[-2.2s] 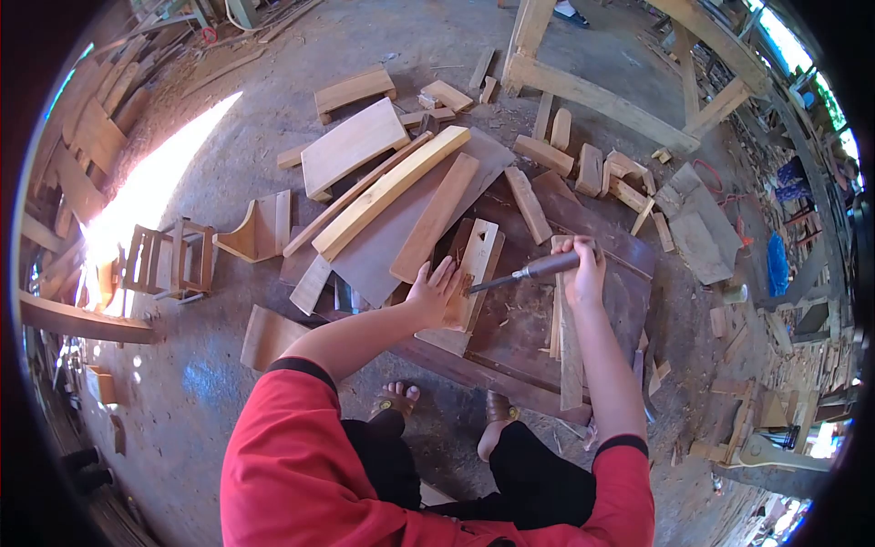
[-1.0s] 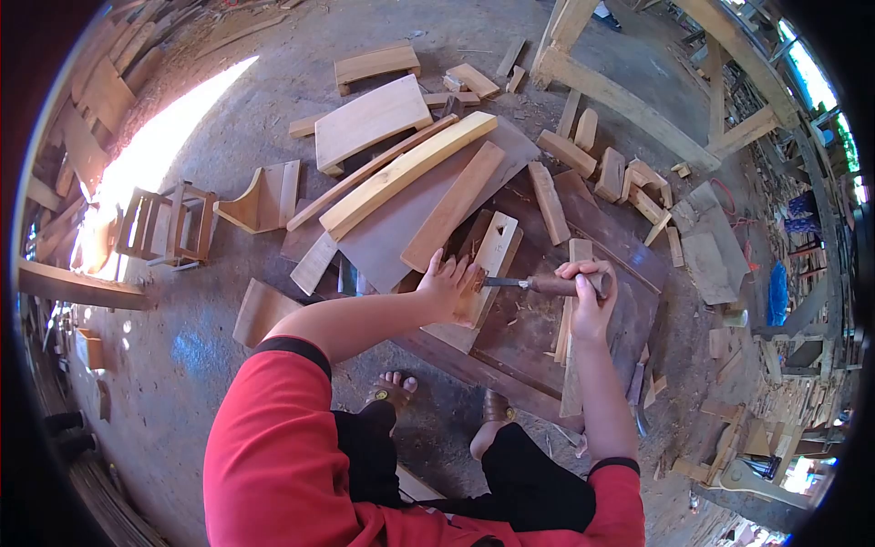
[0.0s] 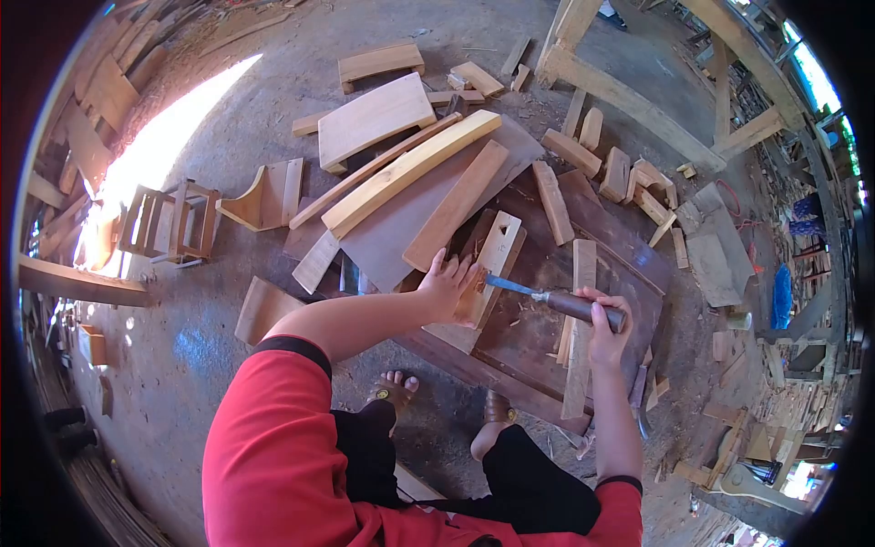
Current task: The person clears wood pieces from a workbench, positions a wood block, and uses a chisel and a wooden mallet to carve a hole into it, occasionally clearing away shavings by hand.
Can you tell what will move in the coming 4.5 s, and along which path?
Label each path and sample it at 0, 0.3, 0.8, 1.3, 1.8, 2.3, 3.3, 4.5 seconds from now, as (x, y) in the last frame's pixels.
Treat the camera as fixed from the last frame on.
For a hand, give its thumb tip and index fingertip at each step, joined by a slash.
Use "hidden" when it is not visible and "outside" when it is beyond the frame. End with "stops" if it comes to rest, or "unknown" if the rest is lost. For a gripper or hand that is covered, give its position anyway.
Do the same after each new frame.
chisel with dark wooden handle: (554, 299) (557, 301) (552, 299) (557, 296) (560, 293) (551, 290) (537, 260) (546, 254)
right hand: (595, 306)/(599, 302) (598, 305)/(603, 303) (588, 305)/(593, 302) (598, 305)/(605, 297) (598, 291)/(603, 290) (586, 280)/(590, 282) (507, 248)/(537, 253) (563, 374)/(599, 359)

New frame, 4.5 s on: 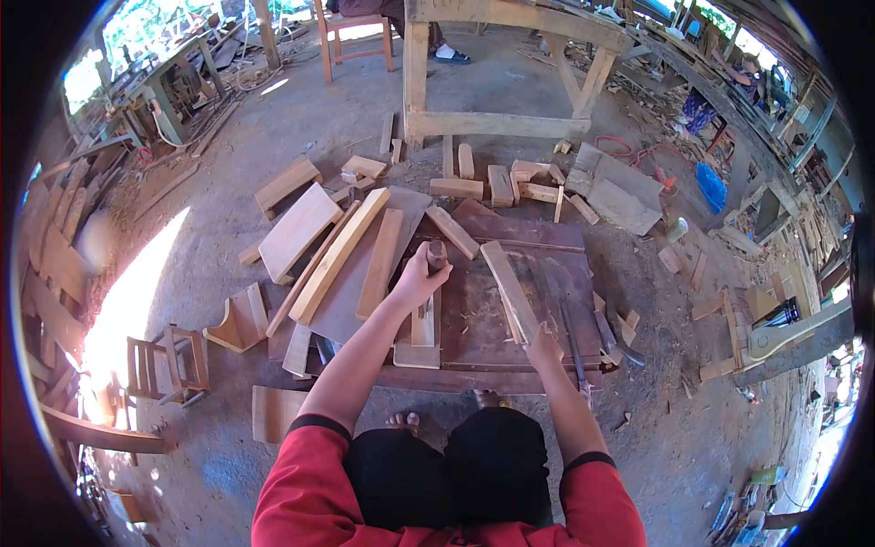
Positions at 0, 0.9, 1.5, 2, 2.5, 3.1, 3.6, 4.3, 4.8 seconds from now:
chisel with dark wooden handle: (436, 256) (457, 262) (449, 252) (443, 255) stops
long wooden stick mallet: (515, 301) (520, 328) (515, 163) (483, 149) (436, 225) (478, 180) (474, 164) (483, 177) (484, 182)
left hand: (449, 268)/(439, 258) (468, 283)/(448, 252) (460, 273)/(441, 247) (455, 276)/(434, 247) (454, 276)/(433, 249) stops
right hand: (523, 347)/(546, 321) (540, 367)/(549, 358) (531, 269)/(547, 270) (504, 260)/(517, 259) (492, 296)/(511, 284) (512, 266)/(528, 269) (509, 262)/(521, 259) (524, 268)/(537, 267) (513, 276)/(525, 274)

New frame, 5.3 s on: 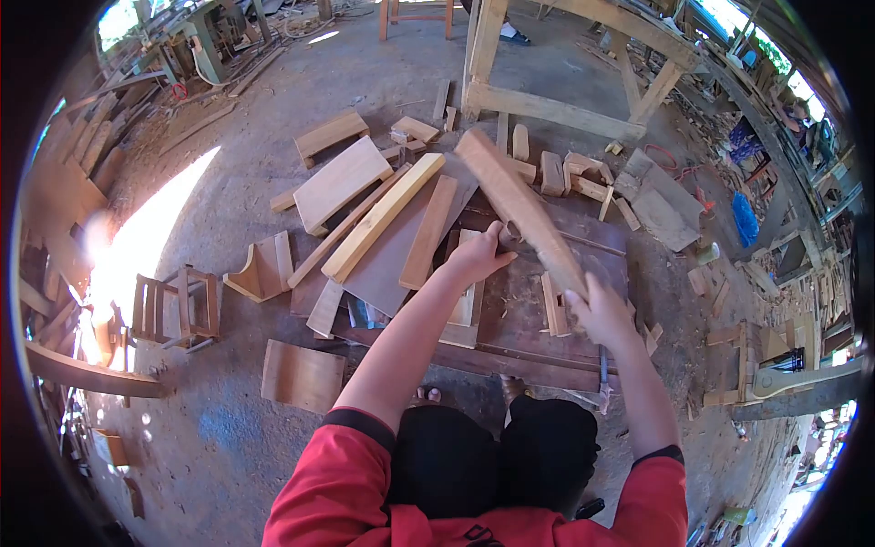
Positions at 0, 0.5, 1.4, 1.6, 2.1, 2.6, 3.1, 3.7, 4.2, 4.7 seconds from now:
chisel with dark wooden handle: (507, 235) (508, 234) (510, 237) (507, 237) (499, 262) (501, 264) (512, 269) (523, 278) (521, 259) (509, 267)
long wooden stick mallet: (526, 219) (570, 276) (538, 286) stops
left hand: (514, 258)/(496, 230) (515, 257)/(496, 227) (515, 256)/(500, 227) (503, 281)/(490, 243) (475, 345)/(458, 294) (477, 337)/(462, 295) stops
right hand: (577, 288)/(589, 282) (574, 310)/(582, 315) (522, 214)/(528, 201) (501, 222)/(506, 225) (511, 235)/(525, 240) (519, 241)/(530, 242) (533, 248)/(541, 252) (559, 260)/(563, 263) (557, 235)/(560, 247) (538, 240)/(548, 248)

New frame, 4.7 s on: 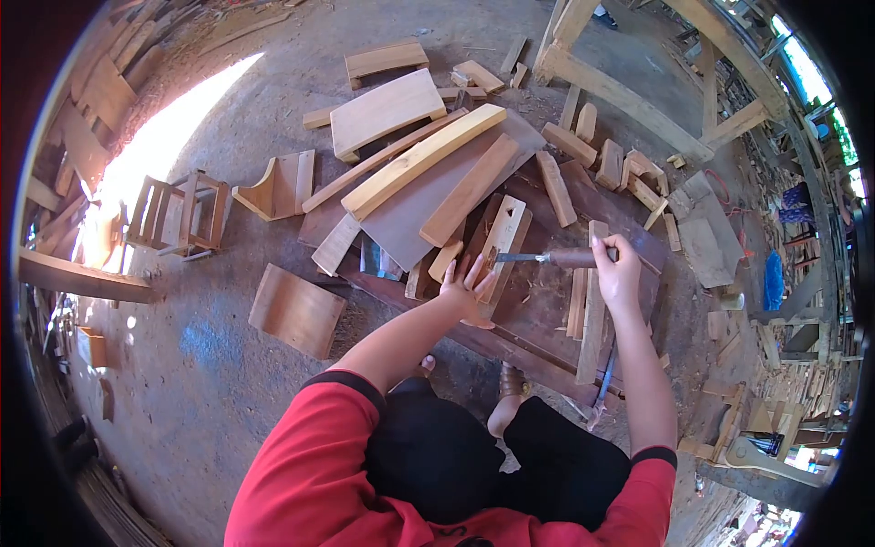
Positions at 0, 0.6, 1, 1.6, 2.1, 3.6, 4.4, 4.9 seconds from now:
chisel with dark wooden handle: (554, 258) (536, 247) (530, 241) (529, 226) (528, 215) hidden (546, 223) (550, 226)
long wooden stick mallet: (595, 304) (595, 304) (595, 304) (595, 304) (595, 304) (590, 228) (653, 201) (767, 181)
right hand: (595, 240)/(602, 251) (554, 223)/(571, 220) (525, 200)/(557, 176) (547, 200)/(573, 177) (605, 302)/(623, 304) (596, 301)/(620, 291) (609, 284)/(631, 278) (645, 277)/(667, 273)

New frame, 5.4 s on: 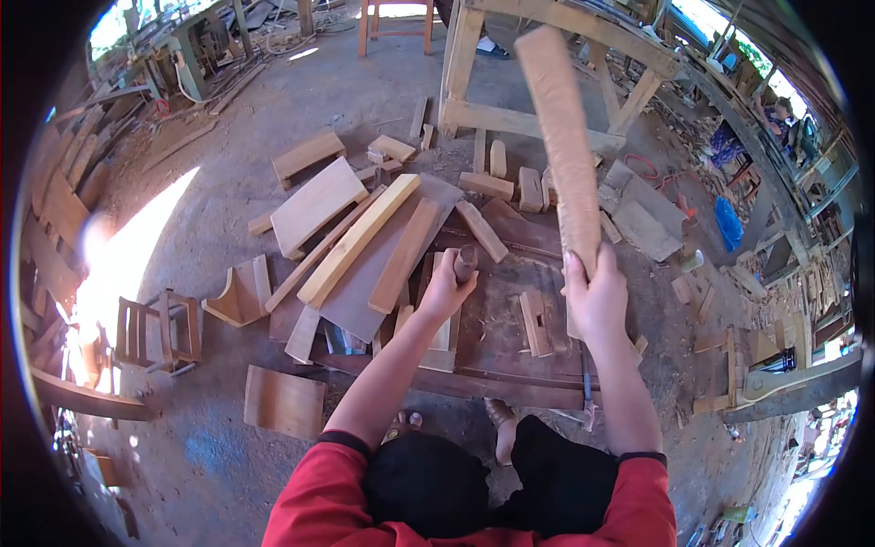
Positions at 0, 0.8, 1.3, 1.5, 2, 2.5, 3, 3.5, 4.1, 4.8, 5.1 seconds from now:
chisel with dark wooden handle: (465, 264) (466, 265) (465, 267) (463, 265) (464, 264) (461, 264) (461, 264) (461, 277) (480, 286) stops
long wooden stick mallet: (570, 164) (580, 149) (476, 235) (556, 194) (544, 310) (535, 326) stops
left hand: (477, 275)/(464, 259) (478, 275)/(464, 262) (478, 278)/(465, 259) (476, 276)/(464, 259) (479, 275)/(465, 259) (477, 275)/(464, 259) (486, 280)/(478, 260) (459, 348)/(432, 305) unknown
right hand: (569, 256)/(586, 254) (559, 272)/(576, 271) (518, 297)/(541, 292) (553, 278)/(572, 275) (553, 332)/(562, 340) (549, 348)/(564, 335) (456, 265)/(468, 224) (456, 256)/(460, 237) (497, 263)/(505, 254) (512, 266)/(512, 269) (515, 267)/(515, 269)

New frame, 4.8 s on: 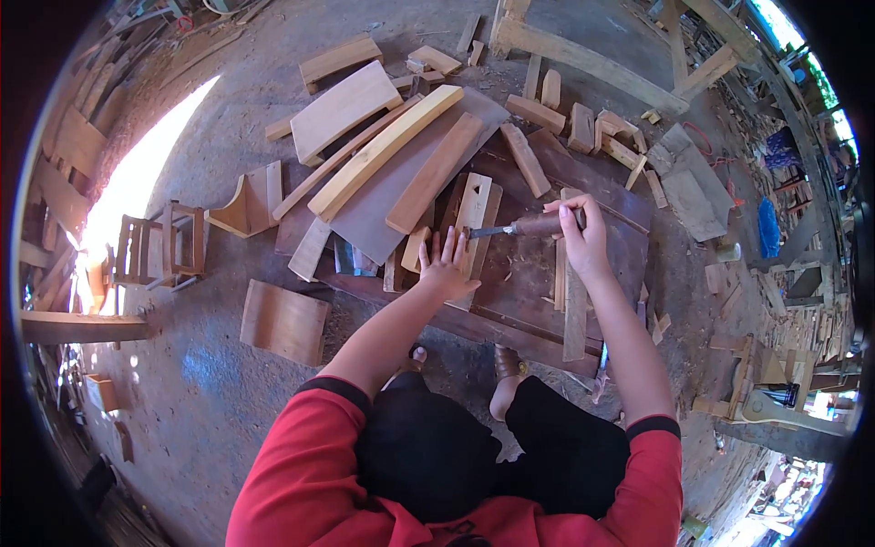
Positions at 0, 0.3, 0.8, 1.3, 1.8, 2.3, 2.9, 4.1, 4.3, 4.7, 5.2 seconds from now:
chisel with dark wooden handle: (524, 227) (525, 228) (523, 230) (524, 229) (524, 230) (528, 233) (525, 230) (504, 232) (501, 231) (506, 226) (509, 203)
right hand: (562, 207)/(561, 210) (566, 208)/(565, 211) (570, 208)/(566, 212) (559, 211)/(562, 210) (560, 222)/(563, 216) (563, 233)/(571, 225) (558, 223)/(564, 184) (527, 243)/(512, 212) (528, 238)/(518, 204) (532, 214)/(549, 206) (536, 195)/(541, 178)

